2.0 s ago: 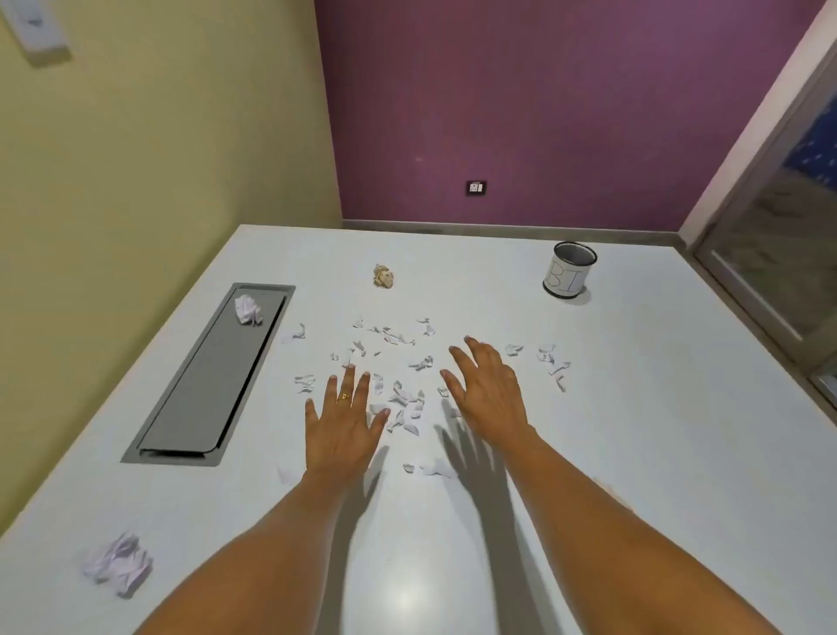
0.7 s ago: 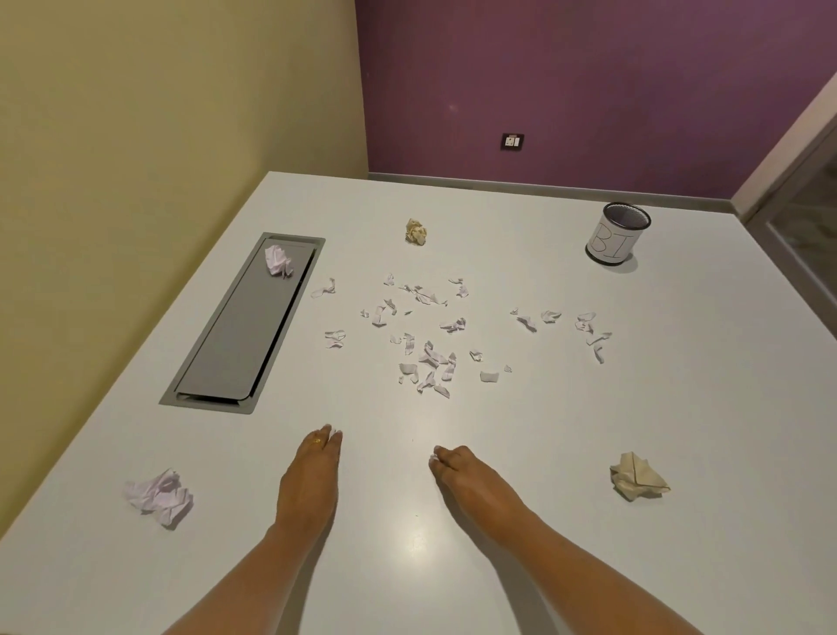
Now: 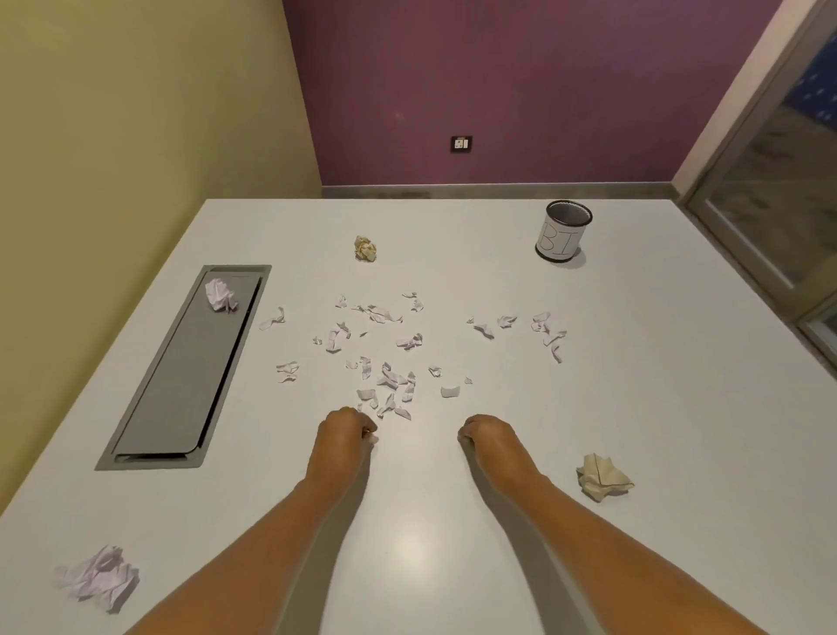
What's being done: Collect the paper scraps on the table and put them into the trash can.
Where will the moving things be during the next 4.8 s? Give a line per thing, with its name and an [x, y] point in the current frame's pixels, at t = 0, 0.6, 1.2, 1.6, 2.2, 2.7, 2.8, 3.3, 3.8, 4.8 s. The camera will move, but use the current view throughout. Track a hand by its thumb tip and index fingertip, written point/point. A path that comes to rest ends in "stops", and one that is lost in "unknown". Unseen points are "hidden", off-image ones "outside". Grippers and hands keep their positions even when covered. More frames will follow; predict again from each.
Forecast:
thin white paper strips: [555, 344] [555, 344] [555, 344] [555, 344] [564, 331] [537, 347] [537, 347] [559, 244] [561, 212] hidden
left hand: [369, 433]/[373, 429] [510, 265]/[513, 258] [552, 212]/[557, 200] [513, 239]/[517, 232] [484, 332]/[470, 325] [478, 332]/[460, 318] [474, 335]/[459, 318] stops
right hand: [476, 439]/[480, 448] [561, 275]/[552, 272] [576, 204]/[577, 199] [586, 223]/[575, 219] [549, 333]/[564, 324] [548, 345]/[544, 348] [548, 346]/[544, 347] [570, 245]/[567, 250] [575, 199]/[577, 198] [538, 333]/[530, 313]

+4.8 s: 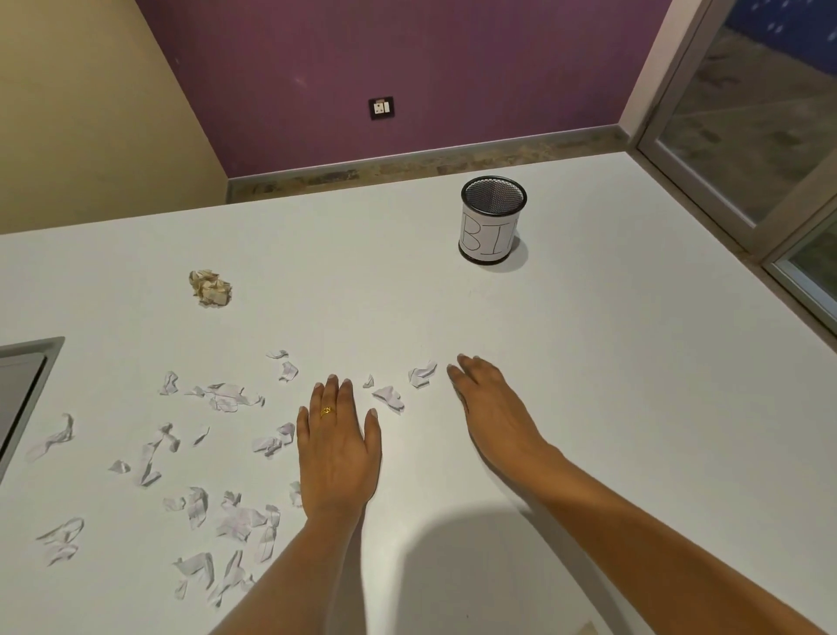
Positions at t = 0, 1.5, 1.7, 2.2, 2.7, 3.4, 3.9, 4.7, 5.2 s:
bunch of folded white paper scraps: [404, 386] [404, 386] [404, 386] [404, 386] [388, 396] [388, 396] [427, 292] hidden hidden
right hand: [466, 388]/[453, 355] [501, 181]/[496, 176] [508, 179]/[499, 173] [448, 310]/[435, 308] [376, 400]/[378, 365] [397, 400]/[387, 387] [442, 294]/[425, 286] [500, 178]/[497, 170] [449, 337]/[441, 325]

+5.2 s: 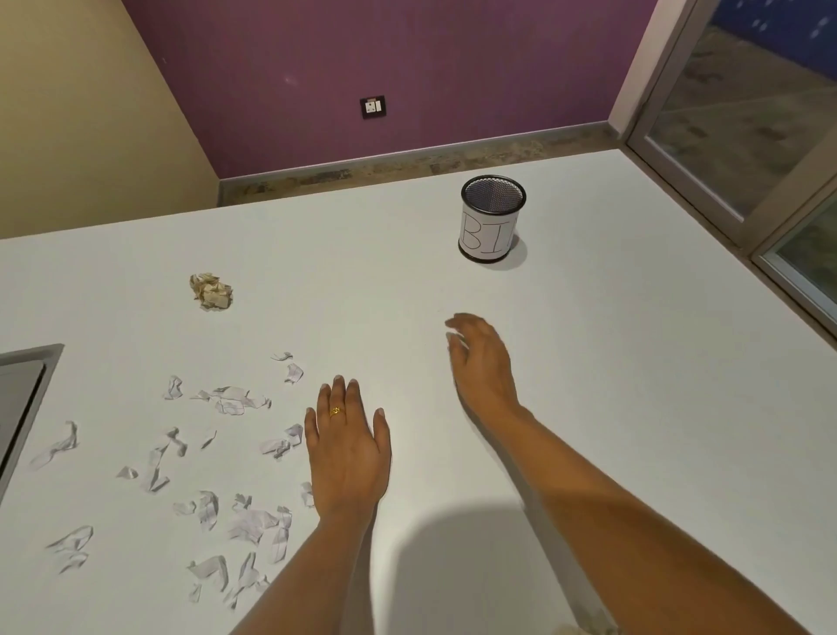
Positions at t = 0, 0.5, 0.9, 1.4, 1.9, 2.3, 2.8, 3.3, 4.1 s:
left hand: [377, 410]/[350, 386] [373, 409]/[348, 380] [361, 407]/[347, 378] [302, 366]/[300, 340] [274, 411]/[288, 392] [357, 303]/[362, 307] [476, 188]/[487, 196] [466, 196]/[488, 183] [248, 431]/[258, 414]
right hand: [453, 337]/[444, 325] [428, 415]/[442, 377] [426, 417]/[442, 375] [430, 417]/[444, 384] [429, 416]/[442, 382] [429, 416]/[443, 387] [435, 411]/[446, 392] [434, 414]/[446, 388] [429, 416]/[445, 382]

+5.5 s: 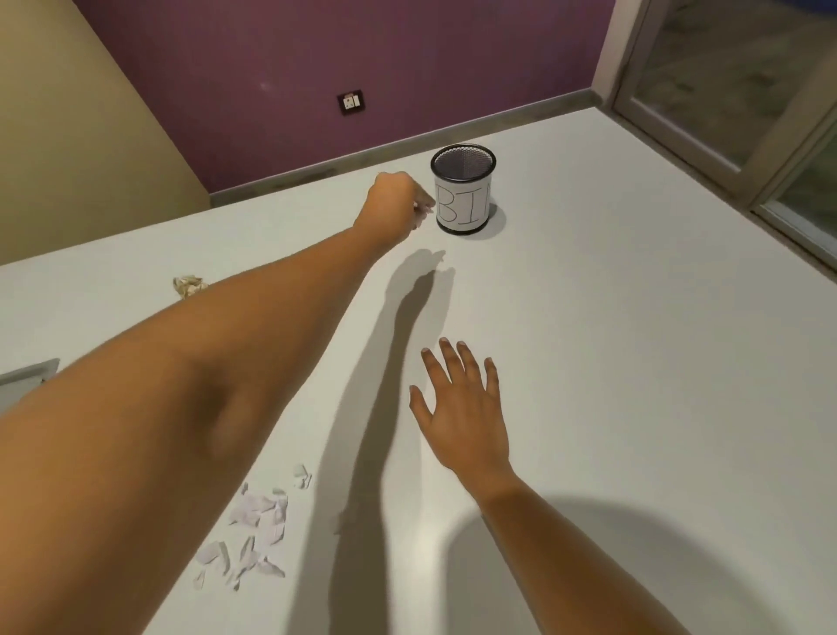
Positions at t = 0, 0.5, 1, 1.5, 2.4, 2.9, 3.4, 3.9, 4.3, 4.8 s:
creased white paper scraps: [424, 208] [458, 157] hidden hidden hidden hidden hidden hidden hidden hidden
flat white paper scraps: [345, 521] [345, 521] [345, 521] [345, 521] hidden hidden hidden hidden [449, 148] [444, 156]
left hand: [410, 210]/[425, 205] [456, 152]/[451, 143] [423, 178]/[436, 154] [292, 389]/[307, 371] [120, 620]/[119, 582] [122, 623]/[117, 587] [227, 495]/[215, 461] [360, 365]/[345, 346] [369, 340]/[355, 327] [371, 341]/[358, 329]
right hand: [419, 386]/[432, 360] [421, 382]/[434, 356] [421, 382]/[434, 353] [428, 409]/[426, 397] [343, 510]/[298, 479] [366, 538]/[365, 525] [405, 491]/[408, 494] [466, 279]/[452, 281] [465, 151]/[459, 150] [461, 150]/[445, 151]

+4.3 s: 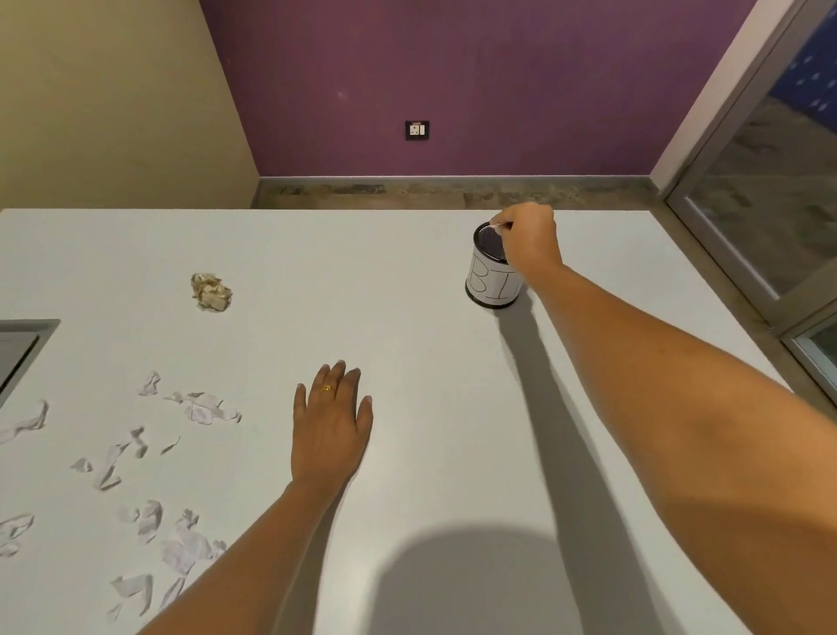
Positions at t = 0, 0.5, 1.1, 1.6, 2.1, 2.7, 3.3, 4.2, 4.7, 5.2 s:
bunch of torn white paper scraps: [204, 407] [204, 407] [204, 407] hidden hidden hidden [503, 238] hidden hidden hidden
left hand: [363, 397]/[353, 374] [364, 398]/[355, 378] [241, 441]/[235, 416] [153, 458]/[129, 427] [180, 446]/[169, 417] [319, 394]/[302, 368] [337, 383]/[318, 363] [335, 386]/[317, 362] [336, 386]/[317, 366] [334, 400]/[317, 364]
right hand: [511, 235]/[505, 230] [507, 234]/[491, 229] [280, 391]/[268, 387] [206, 425]/[185, 403] [278, 432]/[269, 443] [420, 356]/[419, 353] [515, 238]/[503, 227] [509, 220]/[498, 216] [458, 289]/[445, 279] [357, 424]/[364, 426]

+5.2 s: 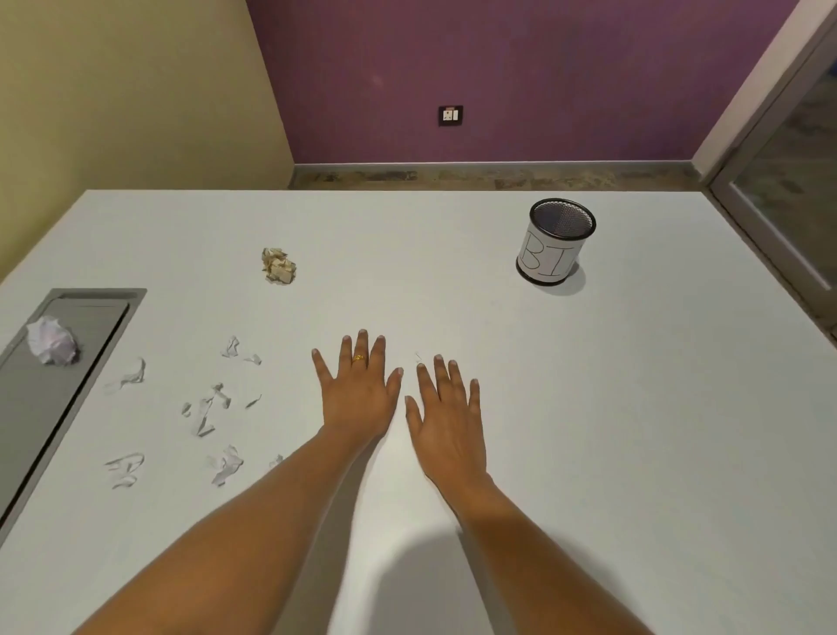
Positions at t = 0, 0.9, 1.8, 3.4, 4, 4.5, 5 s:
small twisted white paper scraps: [233, 348] hidden [285, 340] hidden [406, 356] hidden hidden
left hand: [399, 366]/[378, 334] [247, 363]/[264, 359] [275, 331]/[279, 326] unknown
right hand: [421, 388]/[421, 393] [408, 401]/[422, 372] [410, 401]/[420, 379] unknown

